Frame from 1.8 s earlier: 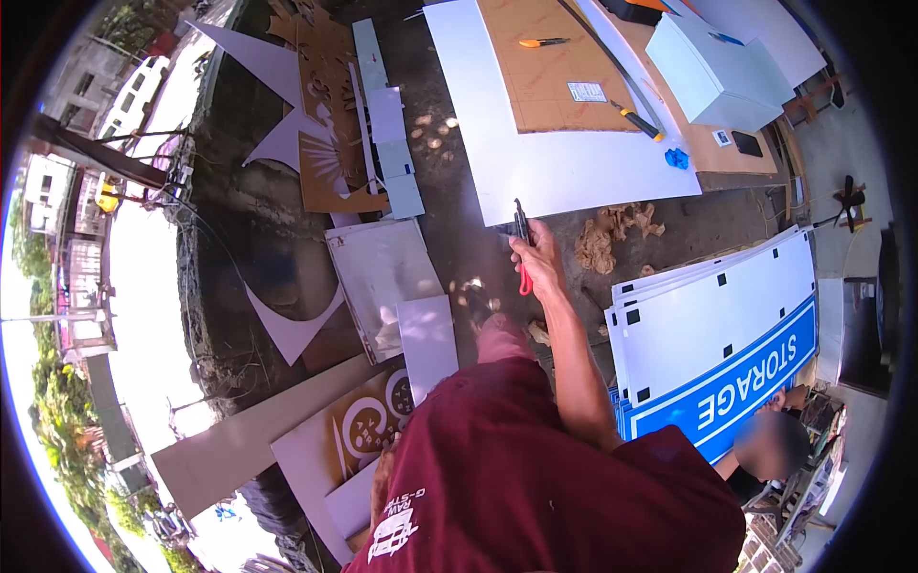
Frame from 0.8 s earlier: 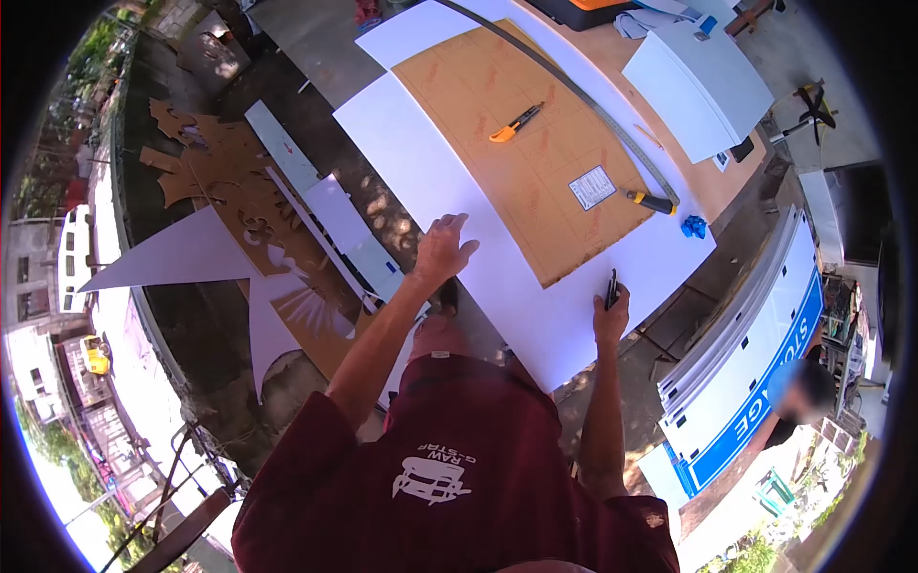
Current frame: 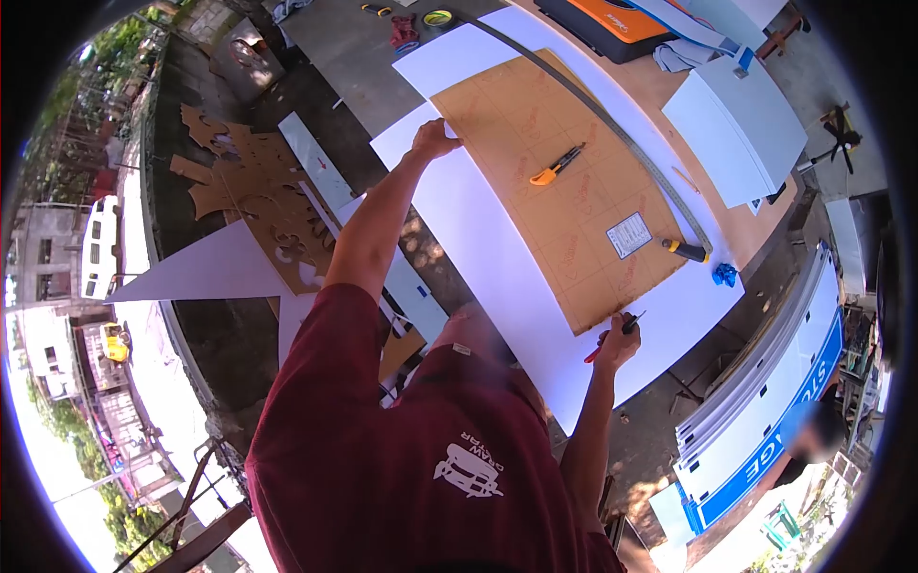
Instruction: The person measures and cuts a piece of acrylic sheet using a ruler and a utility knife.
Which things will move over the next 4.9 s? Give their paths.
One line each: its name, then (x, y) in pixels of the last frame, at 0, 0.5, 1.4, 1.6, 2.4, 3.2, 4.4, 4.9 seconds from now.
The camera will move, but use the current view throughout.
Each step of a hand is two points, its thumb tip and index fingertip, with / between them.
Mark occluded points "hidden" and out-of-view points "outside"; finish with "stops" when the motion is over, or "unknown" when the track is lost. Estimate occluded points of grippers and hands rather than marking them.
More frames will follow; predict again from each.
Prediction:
red-handled utility knife: (614, 338) (611, 334) (640, 387) (638, 382) (638, 392) (635, 403) (620, 331) (616, 372)
brown paper-covered acrylic sheet: (562, 186) (560, 194) (556, 191) (556, 191) (556, 191) (556, 191) (559, 202) (555, 224)
left hand: (463, 144)/(446, 123) (464, 112)/(445, 84) (438, 106)/(426, 95) (436, 105)/(426, 94) (438, 101)/(427, 87) (444, 115)/(433, 99) (447, 120)/(440, 101) (446, 130)/(437, 121)
right hand: (618, 313)/(620, 313) (617, 312)/(620, 316) (642, 372)/(647, 381) (641, 368)/(645, 376) (642, 369)/(640, 378) (643, 381)/(643, 388) (620, 316)/(625, 322) (619, 346)/(617, 353)

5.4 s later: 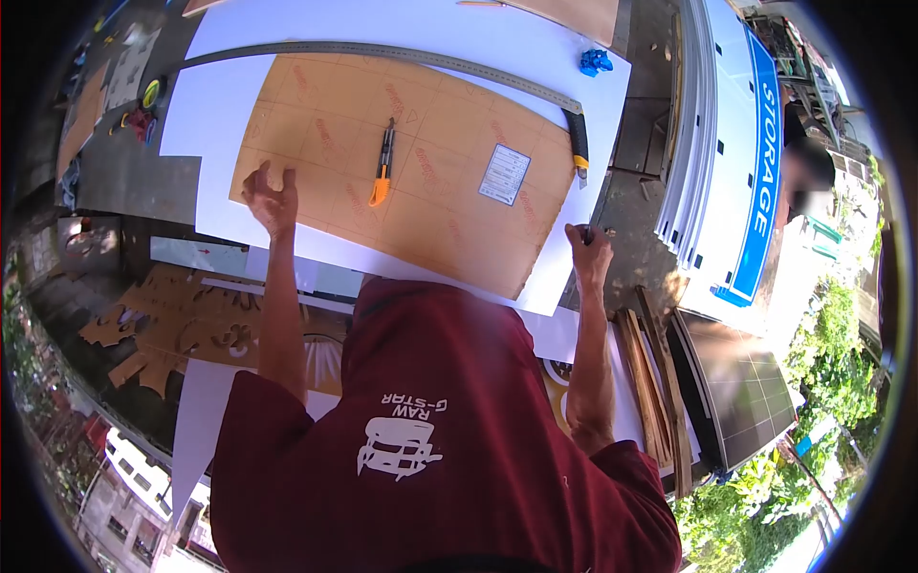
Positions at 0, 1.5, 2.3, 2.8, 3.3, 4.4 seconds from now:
red-handled utility knife: (588, 241) (487, 68) (477, 135) (522, 225) (554, 223) (568, 224)
long steel ruler: (394, 53) (385, 54) (361, 89) (361, 158) (391, 155) (403, 151)
orange utility knife: (384, 165) (391, 39) (408, 19) stops
left hand: (291, 170)/(268, 164) (383, 57)/(372, 39) (263, 139)/(240, 133) (304, 132)/(268, 126) (317, 135)/(278, 122) (318, 132)/(287, 123)
right hand: (567, 225)/(574, 231) (471, 72)/(480, 59) (466, 138)/(465, 114) (513, 226)/(512, 201) (544, 224)/(545, 201) (558, 221)/(561, 203)

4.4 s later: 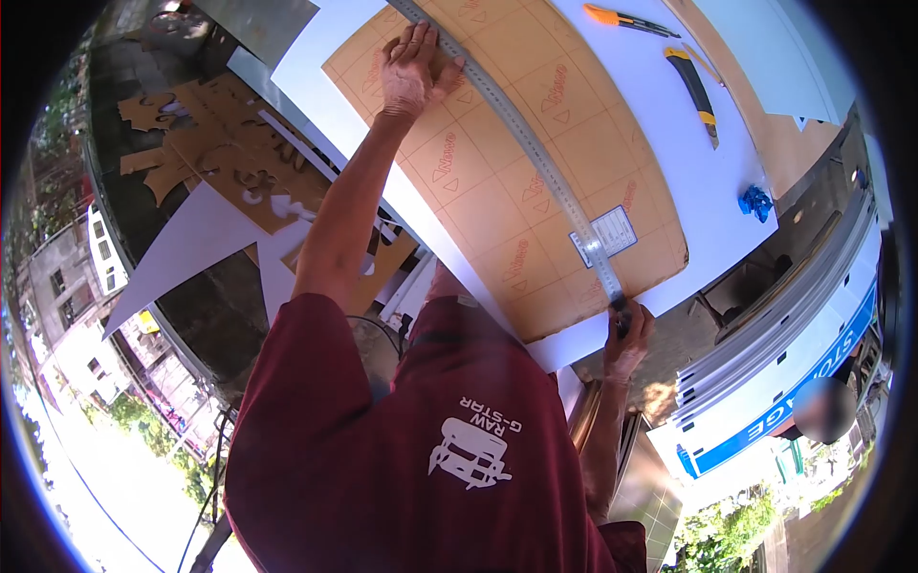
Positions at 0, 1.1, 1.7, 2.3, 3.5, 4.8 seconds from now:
red-handled utility knife: (621, 321) (618, 323) (610, 331) (614, 328) (617, 327) (581, 273)
long steel ruler: (531, 143) (536, 151) (542, 167) (544, 166) (544, 163) (502, 106)
right hand: (615, 311)/(630, 299) (611, 316)/(632, 301) (602, 322)/(623, 309) (603, 325)/(626, 307) (611, 319)/(631, 306) (581, 257)/(582, 232)

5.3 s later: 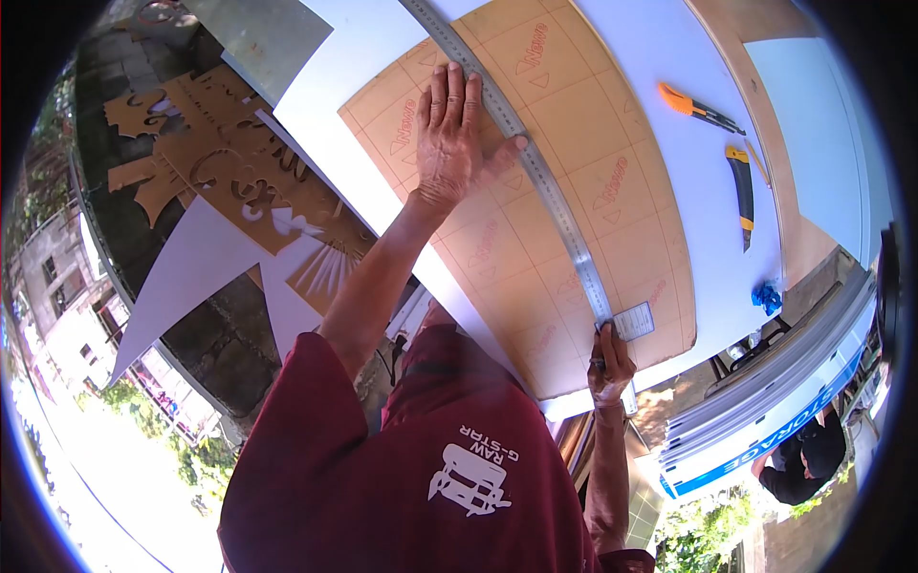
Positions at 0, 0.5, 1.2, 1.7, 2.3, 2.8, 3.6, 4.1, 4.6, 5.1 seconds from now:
red-handled utility knife: (598, 361) (598, 364) (599, 365) (597, 361) (593, 345) (594, 341) (573, 132) (526, 48) (666, 101) (666, 101)
long steel ruler: (548, 193) (545, 183) (540, 172) (562, 214) (586, 267) (592, 288) (568, 229) (571, 229) (572, 235) (576, 247)
black and yellow cutter: (743, 193) (743, 193) (743, 193) (743, 193) (743, 193) (743, 193) (743, 193) (743, 193) (740, 173) (739, 183)
left hand: (527, 140)/(471, 76) (426, 23)/(404, 22) (431, 15)/(407, 22) (442, 27)/(409, 16) (546, 220)/(514, 123) (552, 229)/(513, 118) stops
right hand: (600, 340)/(607, 323) (599, 339)/(606, 324) (599, 338)/(606, 324) (601, 341)/(607, 323) (597, 341)/(607, 325) (595, 344)/(604, 323) (551, 134)/(552, 122) (525, 57)/(536, 53) (753, 185)/(752, 175) (735, 186)/(751, 183)

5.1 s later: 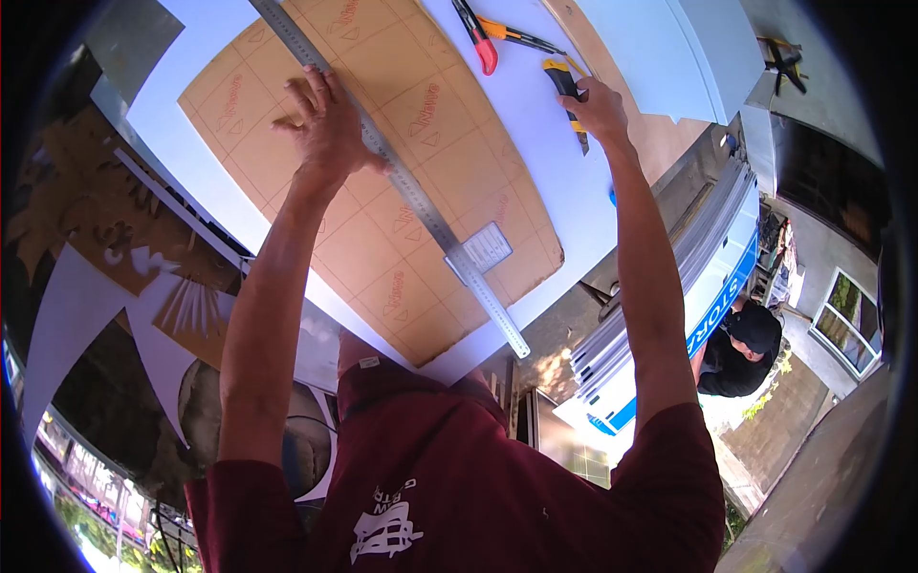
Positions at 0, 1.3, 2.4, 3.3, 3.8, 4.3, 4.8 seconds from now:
long steel ruler: (402, 179) (398, 172) (377, 144) (388, 161) (388, 158) (379, 151) (354, 118)
black and yellow cutter: (568, 99) (423, 101) (428, 140) (304, 22) (384, 16) (515, 109) (524, 123)
left hand: (379, 171)/(327, 73) (378, 166)/(324, 78) (360, 131)/(301, 43) (352, 136)/(316, 46) (353, 137)/(300, 43) stops
right hand: (561, 96)/(580, 93) (393, 110)/(403, 107) (405, 145)/(415, 139) (297, 37)/(312, 25) (370, 33)/(389, 8) (534, 125)/(546, 108) (458, 188)/(473, 168)

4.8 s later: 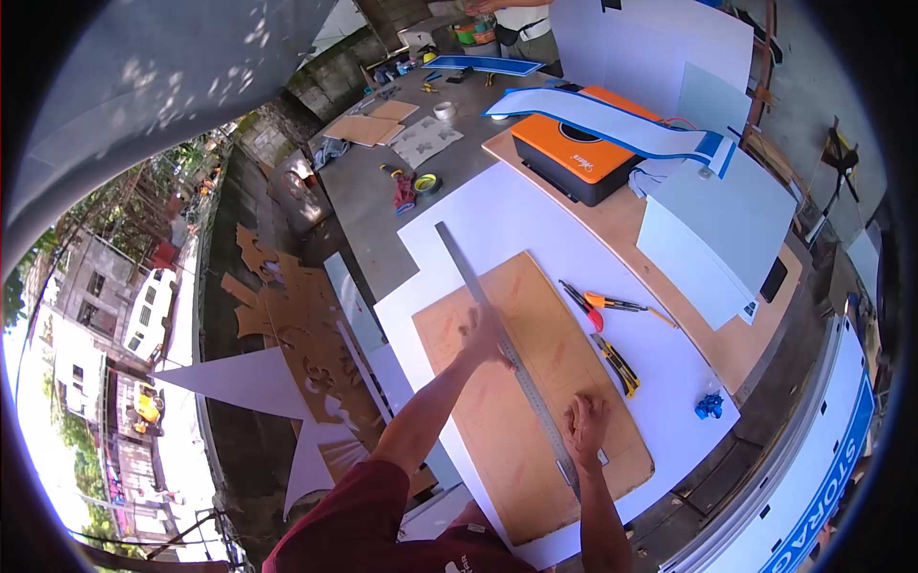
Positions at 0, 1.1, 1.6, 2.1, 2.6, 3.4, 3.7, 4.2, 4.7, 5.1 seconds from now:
long steel ruler: (514, 361) (522, 373) (515, 363) (516, 364) (474, 362) (474, 402) (474, 405) (475, 421) (475, 419) (472, 393)
left hand: (512, 376)/(487, 306) (512, 374)/(491, 318) (515, 370)/(491, 318) (508, 365)/(486, 312) (468, 377)/(473, 352) (470, 390)/(478, 371) stops
right hand: (568, 409)/(577, 395) (567, 411)/(575, 397) (541, 413)/(556, 396) (537, 416)/(543, 399) (481, 439)/(488, 422) (529, 523)/(544, 517) (520, 541)/(530, 537) (567, 527)/(589, 513) (548, 531)/(555, 524) (528, 540)/(545, 522)

